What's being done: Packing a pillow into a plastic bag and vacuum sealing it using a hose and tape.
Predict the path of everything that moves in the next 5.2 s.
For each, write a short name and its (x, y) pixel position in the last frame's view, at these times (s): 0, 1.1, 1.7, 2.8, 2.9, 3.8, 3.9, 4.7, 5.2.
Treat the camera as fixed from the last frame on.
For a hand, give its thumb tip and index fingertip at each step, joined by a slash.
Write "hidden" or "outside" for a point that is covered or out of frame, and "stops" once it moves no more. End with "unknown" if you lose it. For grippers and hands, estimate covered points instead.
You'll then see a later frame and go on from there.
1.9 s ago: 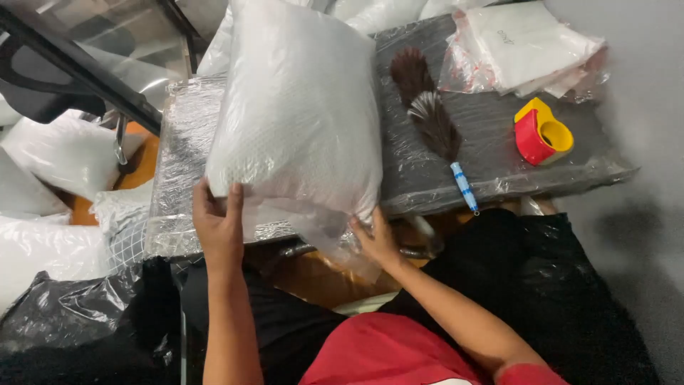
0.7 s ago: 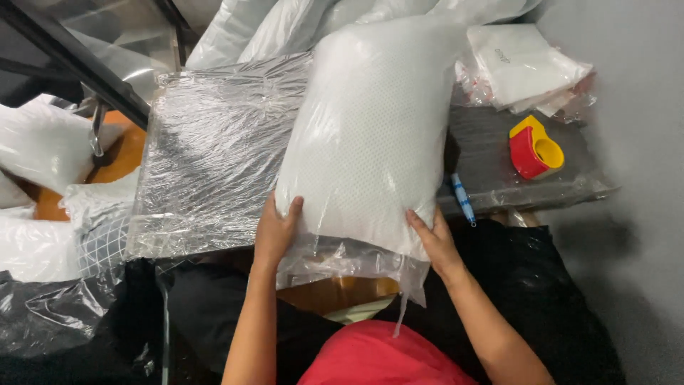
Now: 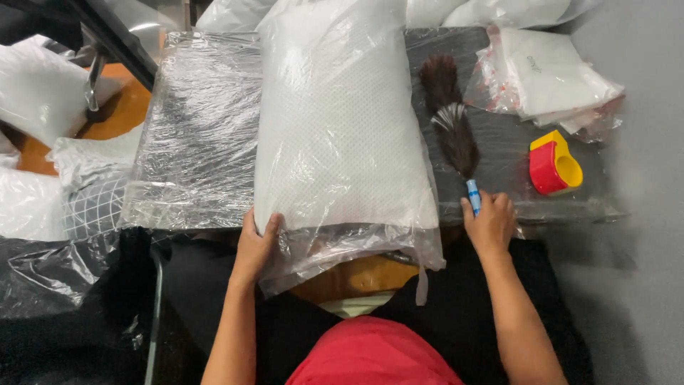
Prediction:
white pillow in clear plastic bag: (340, 128) (332, 132) (329, 139) (330, 133) (329, 125) (315, 115) (313, 117) (320, 130) (323, 128)
feather duster with blue handle: (452, 126) (296, 173) (363, 219) (470, 130) stops
vacuum hose with grey nozzle: (411, 249) (411, 249) (411, 249) (411, 249) (411, 249) (411, 249) (411, 249) (407, 247) (388, 270)
left hand: (280, 211)/(260, 203) (242, 214)/(268, 206) (214, 223)/(265, 217) (258, 198)/(261, 212) (252, 190)/(254, 203) (228, 196)/(234, 201) (228, 198)/(234, 204) (259, 240)/(265, 249) (369, 225)/(377, 239)
right hand: (463, 204)/(480, 195) (415, 186)/(403, 167) (489, 263)/(480, 239) (409, 206)/(409, 191) (409, 187)/(408, 176) (423, 192)/(424, 185) (431, 195)/(432, 187) (401, 249)/(415, 229) (382, 281)/(392, 258)

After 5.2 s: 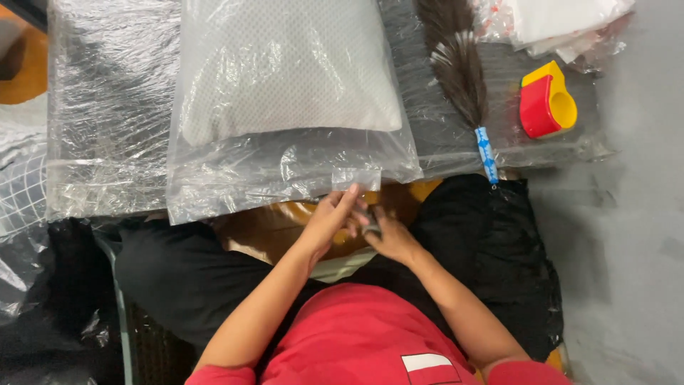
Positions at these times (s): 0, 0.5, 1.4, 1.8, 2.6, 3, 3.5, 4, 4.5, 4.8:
white pillow in clear plastic bag: (286, 70) (283, 66) (285, 68) (287, 66) (283, 64) (284, 65) (283, 63) (278, 55) (278, 55) (280, 48)
vacuum hose with grey nozzle: (371, 222) (382, 217) (401, 190) (399, 185) (395, 181) (392, 176) (387, 189) (386, 191) (386, 186) (383, 182)
left hand: (353, 184)/(360, 196) (348, 180)/(349, 191) (354, 186)/(355, 198) (361, 180)/(366, 188) (376, 187)/(376, 186) (390, 218)/(376, 197) (389, 207)/(373, 178) (397, 200)/(391, 214) (401, 189)/(396, 193) (388, 188)/(388, 183)
right hand: (366, 235)/(374, 209) (377, 232)/(381, 217) (400, 200)/(410, 177) (395, 194)/(413, 160) (388, 184)/(410, 162) (389, 175)/(404, 156) (399, 156)/(403, 156) (393, 165)/(382, 155) (406, 149)/(405, 168) (379, 146)/(378, 148)

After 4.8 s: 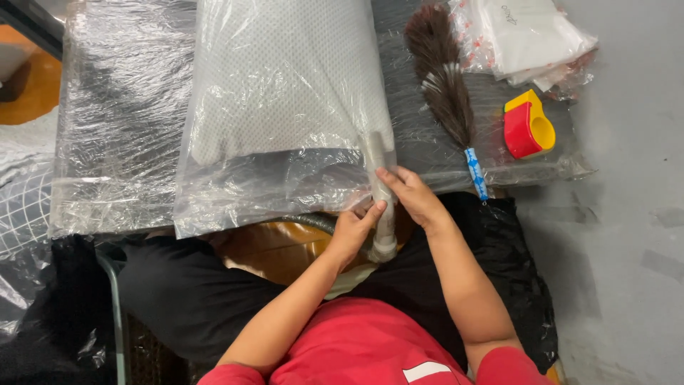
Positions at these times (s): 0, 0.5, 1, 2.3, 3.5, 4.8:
white pillow in clear plastic bag: (289, 79) (281, 83) (278, 79) (286, 72) (286, 81) (304, 68)
vacuum hose with grey nozzle: (382, 201) (368, 199) (359, 201) (360, 205) (373, 205) (382, 206)
left hand: (386, 208)/(385, 203) (372, 189)/(381, 215) (369, 196)/(365, 220) (366, 204)/(353, 204) (238, 194)/(242, 187) (182, 253)/(185, 240)
right hand: (377, 168)/(376, 171) (366, 173)/(366, 176) (357, 159)/(338, 175) (336, 183)/(338, 179) (353, 176)/(353, 171) (370, 167)/(371, 170)

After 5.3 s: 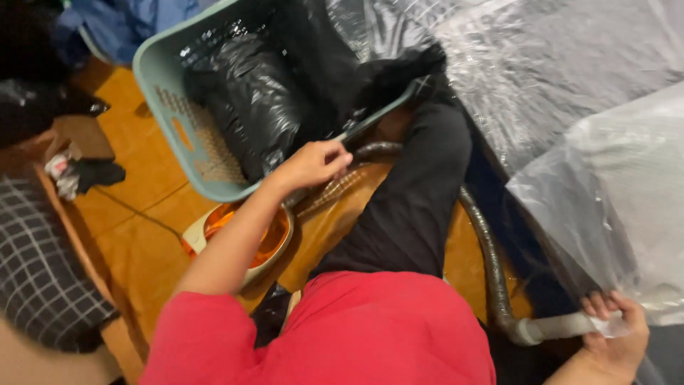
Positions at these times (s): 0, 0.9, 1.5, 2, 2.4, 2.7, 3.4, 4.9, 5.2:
white pillow in clear plastic bag: (636, 198) (592, 198) (626, 179) outside outside outside outside outside outside
vacuum hose with grey nozzle: (561, 326) (549, 316) (556, 311) (575, 317) (594, 316) (599, 315) (594, 317) (597, 321) (587, 322)
left hand: (346, 160)/(342, 168) (223, 262)/(201, 254) (223, 264)/(204, 261) (300, 220)/(278, 213) (586, 139)/(571, 121) (665, 108)/(613, 120) (655, 134)/(608, 137) (657, 162)/(643, 121) (655, 169)/(645, 128)
right hand: (617, 296)/(620, 308) (617, 285)/(616, 290) (612, 284)/(613, 290) (604, 291)/(609, 291) (618, 282)/(620, 297) (625, 280)/(619, 289) (621, 284)/(617, 286) (622, 284)/(617, 289) (614, 287)/(609, 293)

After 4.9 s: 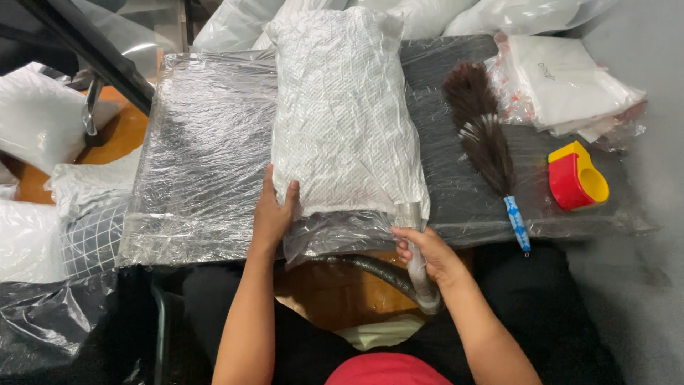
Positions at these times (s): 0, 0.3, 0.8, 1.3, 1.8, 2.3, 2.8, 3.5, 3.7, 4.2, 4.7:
white pillow in clear plastic bag: (346, 118) (347, 126) (349, 121) (351, 121) (351, 126) (350, 131) (350, 135) (350, 137) (351, 136) (347, 136) (346, 139)
vacuum hose with grey nozzle: (417, 262) (416, 269) (415, 269) (413, 268) (413, 270) (413, 268) (412, 270) (411, 269) (411, 269) (407, 274) (406, 274)
left hand: (297, 182)/(271, 166) (301, 187)/(275, 169) (309, 191)/(280, 174) (311, 191)/(282, 174) (313, 191)/(284, 174) (312, 192)/(283, 175) (312, 192)/(284, 176) (313, 193)/(284, 177) (314, 194)/(285, 177) (370, 164)/(346, 126) (374, 156)/(349, 121)
right hand: (393, 230)/(398, 232) (394, 235)/(400, 237) (392, 241)/(400, 245) (390, 242)/(398, 245) (389, 243)/(398, 247) (388, 244)/(397, 248) (398, 224)/(397, 246) (394, 241)/(396, 250) (394, 242)/(396, 251) (392, 244)/(391, 250) (394, 248)/(387, 250)

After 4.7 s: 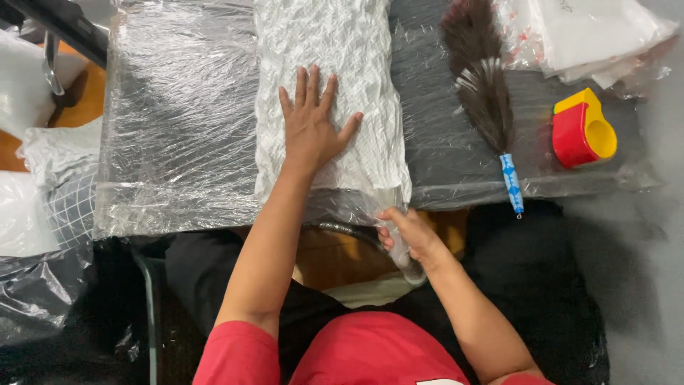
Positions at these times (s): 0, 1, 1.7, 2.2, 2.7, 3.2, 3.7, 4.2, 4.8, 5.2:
left hand: (360, 115)/(331, 74) (361, 73)/(329, 38) (358, 74)/(329, 39) (358, 74)/(329, 40) (357, 75)/(330, 42) (357, 77)/(332, 44) stops
right hand: (385, 215)/(378, 217) (380, 221)/(373, 222) (378, 219)/(370, 220) (377, 219)/(371, 220) (376, 220)/(370, 221) (378, 225)/(371, 226) stops

